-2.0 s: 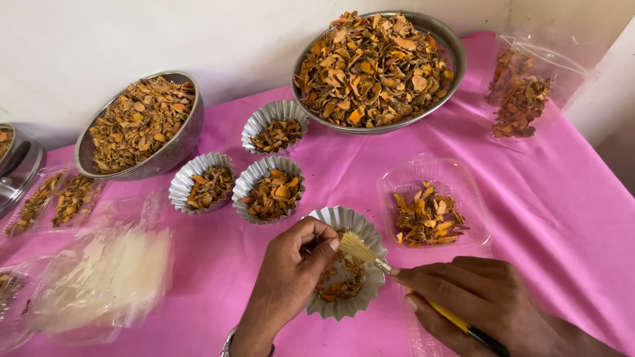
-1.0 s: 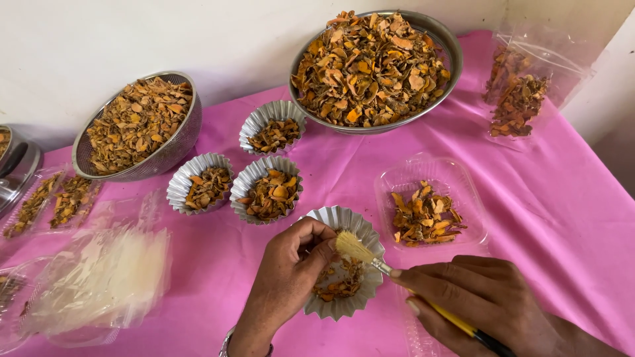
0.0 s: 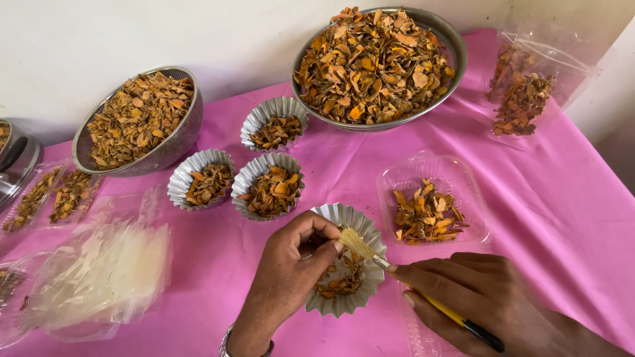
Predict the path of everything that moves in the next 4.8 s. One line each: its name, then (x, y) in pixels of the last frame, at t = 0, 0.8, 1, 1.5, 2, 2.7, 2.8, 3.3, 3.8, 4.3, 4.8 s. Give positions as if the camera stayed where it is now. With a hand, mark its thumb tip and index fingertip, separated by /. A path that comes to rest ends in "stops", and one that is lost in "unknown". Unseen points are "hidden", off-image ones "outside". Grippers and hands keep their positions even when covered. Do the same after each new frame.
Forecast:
yellow-handled paintbrush: (419, 288) (475, 203) (475, 206) (480, 207) (473, 210) (448, 241) (445, 244) (443, 247) (422, 283) (420, 280) (431, 278)
small dried turmeric slice: (340, 238) (385, 239) hidden hidden hidden hidden hidden hidden hidden hidden hidden
left hand: (339, 244)/(339, 242) (384, 248)/(384, 248) (404, 238)/(406, 238) (404, 233)/(417, 233) (339, 237)/(343, 237) (320, 262)/(320, 248) (322, 264)/(326, 245) (310, 257)/(325, 250) (340, 245)/(348, 237) (339, 237)/(339, 234) (337, 241)/(339, 240)
right hand: (411, 305)/(394, 273) (463, 209)/(462, 186) (463, 212)/(463, 187) (465, 212)/(467, 188) (463, 218)/(460, 190) (439, 247)/(427, 218) (436, 249)/(424, 221) (434, 252)/(424, 228) (411, 293)/(397, 271) (413, 291)/(396, 268) (420, 287)/(403, 262)

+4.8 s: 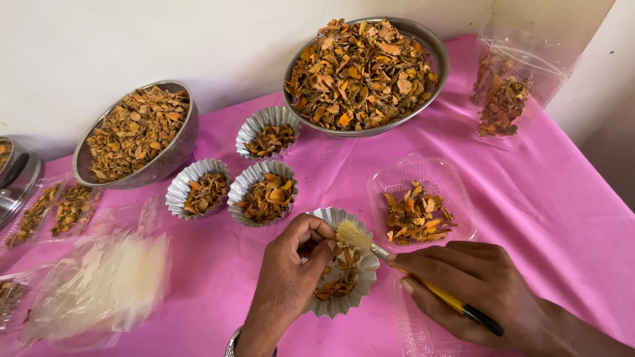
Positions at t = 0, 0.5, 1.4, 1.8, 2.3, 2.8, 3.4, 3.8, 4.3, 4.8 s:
yellow-handled paintbrush: (419, 279) (414, 285) (420, 282) (422, 283) (413, 283) (419, 280) (414, 281) (421, 280) (423, 280) (415, 291)
left hand: (331, 245)/(333, 244) (333, 249)/(338, 241) (337, 248)/(337, 243) (335, 248)/(337, 243) (336, 247)/(337, 243) (337, 249)/(339, 243) (338, 249)/(340, 243) (337, 248)/(344, 245) (344, 247)/(346, 238) (333, 233)/(335, 242)
right hand: (409, 287)/(392, 264) (407, 301)/(391, 271) (411, 291)/(393, 267) (412, 296)/(395, 266) (405, 293)/(390, 271) (411, 292)/(394, 266) (407, 289)/(391, 266) (410, 287)/(395, 263) (412, 286)/(396, 262) (404, 303)/(389, 278)

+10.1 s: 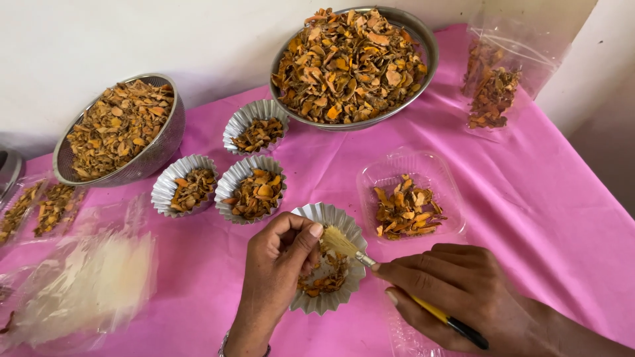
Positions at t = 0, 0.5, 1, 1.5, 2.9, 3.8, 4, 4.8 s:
left hand: (320, 229)/(320, 239) (319, 228)/(320, 240) (320, 229)/(319, 241) (320, 229)/(319, 241) (323, 230)/(322, 244) (333, 235)/(333, 248) (338, 238)/(336, 249) (325, 231)/(323, 246)

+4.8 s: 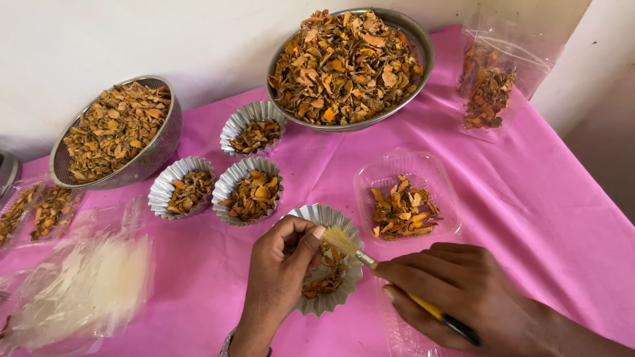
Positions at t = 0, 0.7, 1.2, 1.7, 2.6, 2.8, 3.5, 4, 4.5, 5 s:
yellow-handled paintbrush: (400, 285) (406, 291) (399, 291) (400, 290) (407, 265) (424, 240) (476, 172) (472, 174) (453, 187) (453, 193)
small dried turmeric slice: (324, 230) (319, 229) (320, 229) (319, 228) (319, 229) (318, 227) (414, 218) hidden hidden hidden
left hand: (322, 231)/(321, 246) (315, 227)/(318, 237) (316, 229)/(318, 240) (315, 228)/(317, 240) (315, 229)/(316, 237) (316, 227)/(316, 240) (413, 224)/(406, 230) (376, 205)/(383, 195) (292, 268)/(304, 262) (291, 273)/(302, 268)
right hand: (390, 297)/(377, 273) (393, 302)/(381, 279) (386, 299)/(372, 277) (390, 302)/(375, 276) (394, 267)/(384, 251) (411, 245)/(403, 218) (470, 174)/(468, 158) (468, 176)/(462, 162) (445, 192)/(441, 174) (445, 195)/(440, 177)

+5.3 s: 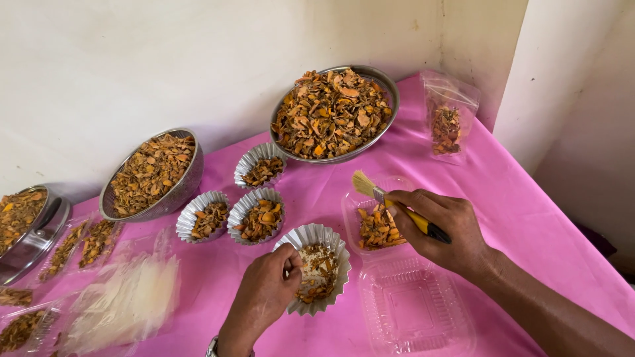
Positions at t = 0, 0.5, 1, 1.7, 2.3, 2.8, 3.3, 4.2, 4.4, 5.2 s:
yellow-handled paintbrush: (400, 208) (368, 259) (357, 277) (357, 281) (362, 272) (387, 219) (406, 204) (394, 215) (394, 216) (361, 271)
small dried turmeric slice: (300, 267) (307, 250) (303, 250) (304, 253) (302, 252) (313, 247) hidden hidden hidden hidden
left hand: (296, 274)/(298, 274) (303, 258)/(312, 250) (305, 257)/(307, 251) (304, 259)/(304, 254) (301, 253)/(299, 255) (312, 251)/(313, 251) (364, 220)/(369, 211) (316, 271)/(322, 271) (316, 272)/(320, 274) (313, 260)/(316, 252)
right hand: (394, 211)/(388, 196) (362, 267)/(350, 251) (353, 290)/(340, 270) (352, 293)/(340, 275) (359, 280)/(344, 263) (379, 223)/(374, 208) (397, 207)/(392, 195) (389, 220)/(381, 207) (388, 221)/(381, 207) (354, 280)/(342, 266)

